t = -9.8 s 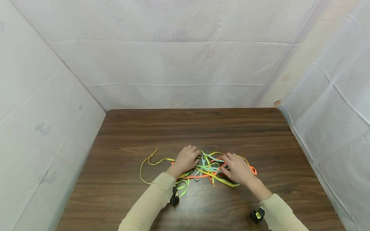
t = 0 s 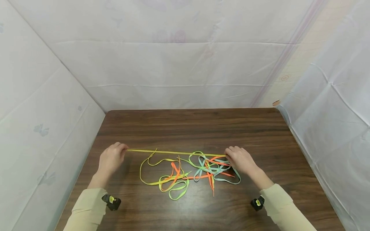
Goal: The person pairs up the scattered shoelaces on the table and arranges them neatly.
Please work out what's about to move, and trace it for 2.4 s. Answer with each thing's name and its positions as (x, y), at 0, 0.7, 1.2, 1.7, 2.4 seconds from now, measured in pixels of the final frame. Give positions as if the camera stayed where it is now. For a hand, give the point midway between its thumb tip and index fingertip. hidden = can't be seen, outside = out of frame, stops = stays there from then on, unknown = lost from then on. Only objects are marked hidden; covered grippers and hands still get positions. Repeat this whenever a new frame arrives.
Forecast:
yellow shoelace: (183, 153) (184, 150) (186, 149) (189, 146) hidden
right hand: (221, 157) (236, 153) (246, 151) (252, 146) unknown

